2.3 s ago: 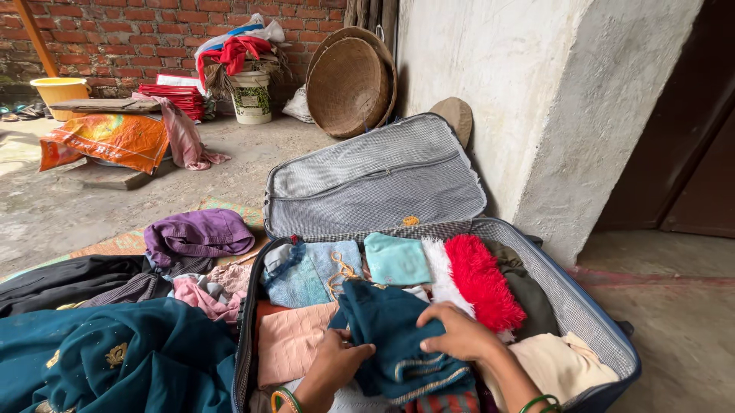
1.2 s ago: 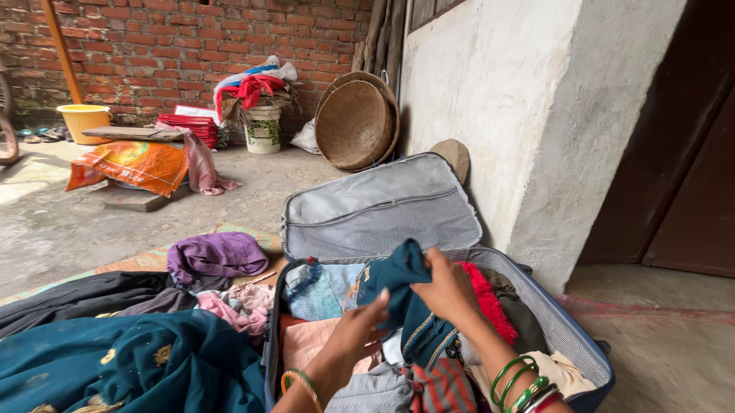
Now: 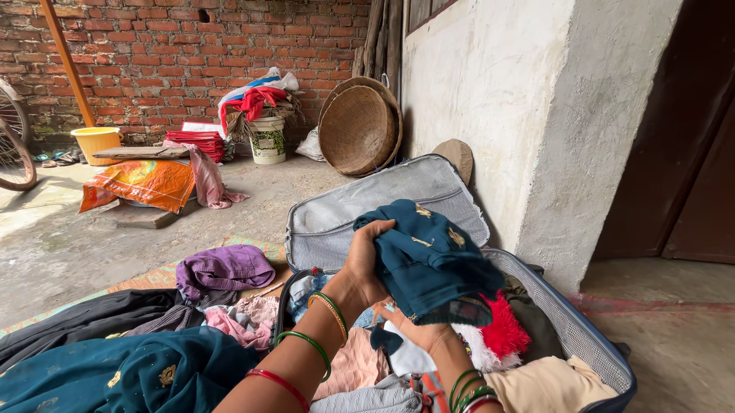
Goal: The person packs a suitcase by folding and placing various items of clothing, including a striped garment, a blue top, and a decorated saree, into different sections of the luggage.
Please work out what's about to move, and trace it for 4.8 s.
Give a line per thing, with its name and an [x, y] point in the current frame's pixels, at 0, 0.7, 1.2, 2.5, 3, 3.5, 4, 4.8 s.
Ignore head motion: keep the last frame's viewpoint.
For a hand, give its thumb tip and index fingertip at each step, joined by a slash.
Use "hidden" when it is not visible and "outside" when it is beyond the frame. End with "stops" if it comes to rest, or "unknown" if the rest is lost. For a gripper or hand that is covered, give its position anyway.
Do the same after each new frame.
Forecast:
small teal blouse with gold motifs: [427, 262] [370, 271] [433, 303] [545, 357] [533, 354] [531, 363] [561, 361] [476, 381]
left hand: [393, 218]/[418, 234] [372, 269]/[376, 263] [446, 306]/[441, 291] [502, 353]/[469, 330] [550, 401]/[521, 333] outside/[519, 348] [516, 397]/[510, 367] [193, 412]/[205, 368]
right hand: [414, 266]/[392, 265] [393, 290]/[389, 299] [438, 277]/[447, 256] [558, 343]/[558, 306] [541, 394]/[542, 332] [538, 401]/[534, 336] [501, 363]/[489, 316] [198, 369]/[192, 338]

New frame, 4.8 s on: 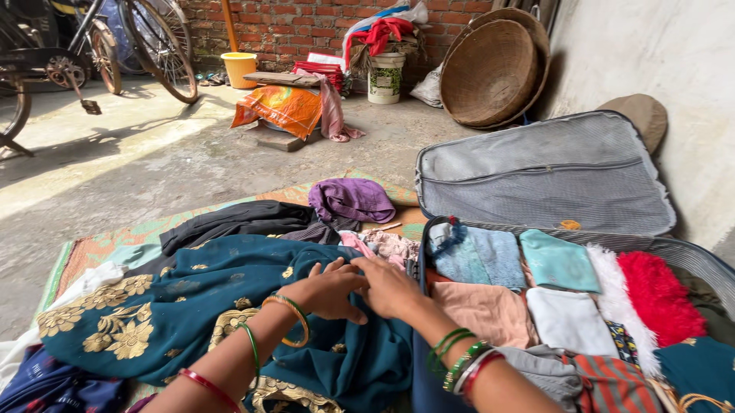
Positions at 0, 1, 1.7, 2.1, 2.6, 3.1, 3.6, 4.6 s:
teal saree with gold floral border: [235, 315] [225, 305] [234, 331] [238, 322] [286, 364] [323, 370] [385, 335] [230, 335]
left hand: [362, 326]/[367, 290] [302, 350]/[287, 310] [314, 373]/[299, 333] outside/[303, 352] [332, 278]/[334, 218] [466, 113]/[456, 88] [426, 203]/[406, 213] [411, 279]/[367, 250]
right hand: [363, 290]/[356, 261] [316, 361]/[326, 340] [312, 412]/[320, 383] [342, 368]/[344, 364] [407, 226]/[399, 233] [427, 215]/[413, 210] [526, 111]/[516, 111] [470, 127]/[443, 114]

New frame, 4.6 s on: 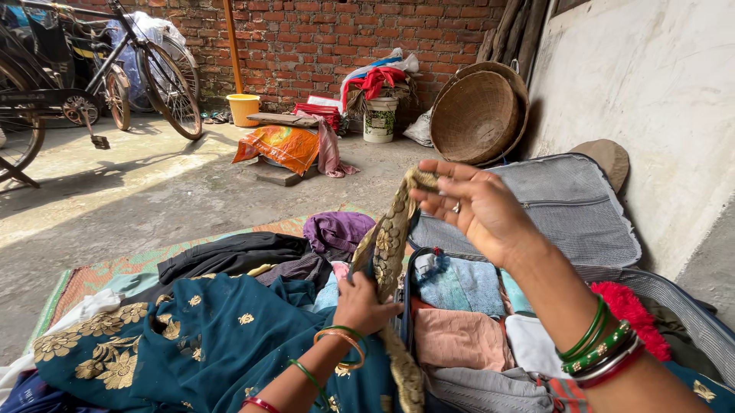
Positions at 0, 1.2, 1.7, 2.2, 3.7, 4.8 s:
teal saree with gold floral border: [247, 344] [375, 301] [407, 326] [439, 403] [543, 387] [471, 390]
left hand: [400, 308]/[361, 281] [439, 169]/[436, 158] [358, 257]/[358, 252] [556, 245]/[554, 225] [509, 335]/[511, 329] [420, 294]/[428, 295]
right hand: [442, 179]/[422, 168] [454, 160]/[446, 162] [580, 185]/[559, 185] [590, 268]/[572, 278] outside [706, 309]/[689, 297]

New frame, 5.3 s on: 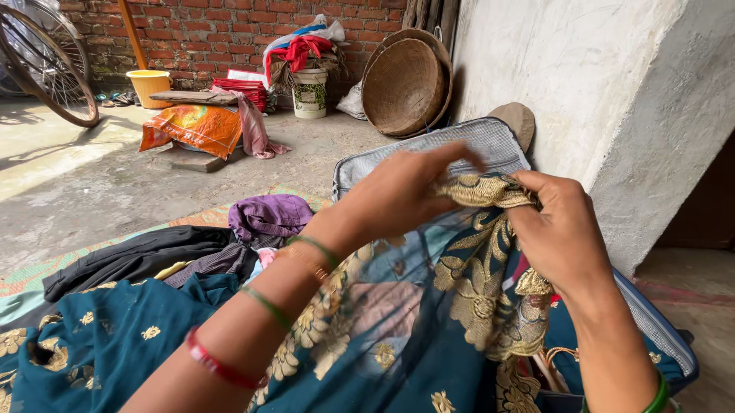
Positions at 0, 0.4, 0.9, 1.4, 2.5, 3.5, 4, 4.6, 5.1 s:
teal saree with gold floral border: [402, 333] [420, 321] [396, 338] [382, 352] [362, 405] [375, 369] [384, 362] [361, 360] [420, 330]
left hand: [455, 209]/[469, 174] [308, 232]/[304, 225] [455, 195]/[441, 199] [375, 290]/[364, 274] [349, 341]/[348, 327] [288, 299]/[296, 274] [460, 255]/[472, 212] [398, 211]/[394, 199] [328, 286]/[316, 269]
right hand: [500, 202]/[484, 194] [616, 167]/[608, 153] [485, 225]/[470, 203] [493, 274]/[482, 264] [468, 344]/[468, 333] [578, 254]/[569, 233] [504, 256]/[491, 240] [465, 276]/[458, 223] [580, 197]/[571, 174]

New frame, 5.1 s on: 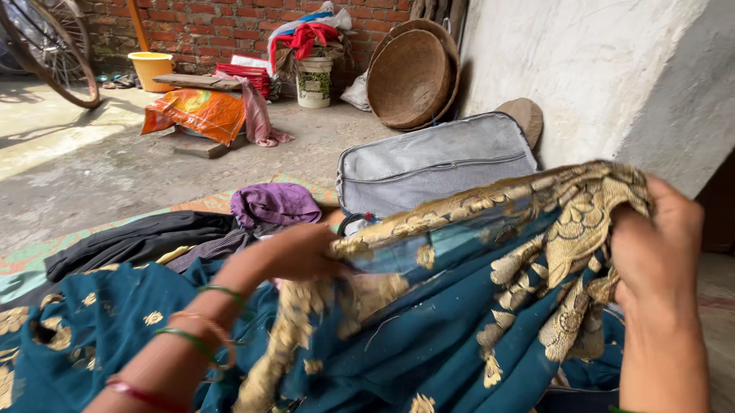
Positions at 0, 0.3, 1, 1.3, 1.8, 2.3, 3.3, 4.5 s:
teal saree with gold floral border: [436, 321] [387, 329] [450, 289] [437, 304] [442, 296] [387, 300] [391, 299] [417, 283]
left hand: [343, 275]/[332, 258] [323, 177]/[326, 176] [322, 226]/[315, 217] [340, 112]/[345, 80] [351, 226]/[330, 215] [400, 149]/[421, 135] [261, 196]/[247, 182] [362, 185]/[358, 174]
right hand: [604, 195]/[596, 172] [476, 242]/[486, 185] [634, 122]/[633, 90] [574, 166]/[575, 134] [596, 169]/[587, 143] [477, 229]/[457, 150] [508, 197]/[487, 170] [548, 201]/[537, 182]

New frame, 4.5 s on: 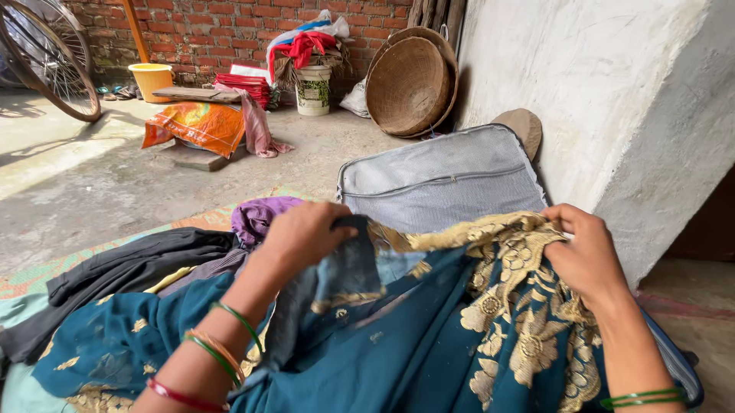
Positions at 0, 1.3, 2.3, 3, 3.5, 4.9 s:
teal saree with gold floral border: [413, 333] [340, 374] [453, 328] [380, 325] [393, 286] [374, 285]
left hand: [353, 230]/[349, 217] [394, 264]/[408, 241] outside/[205, 7] [402, 178]/[411, 159] [295, 145]/[288, 158] [307, 124]/[305, 92]
right hand: [547, 242]/[534, 221] [460, 284]/[452, 250] [692, 110]/[691, 83] [419, 195]/[400, 176] [523, 149]/[525, 125] [442, 143]/[421, 134]

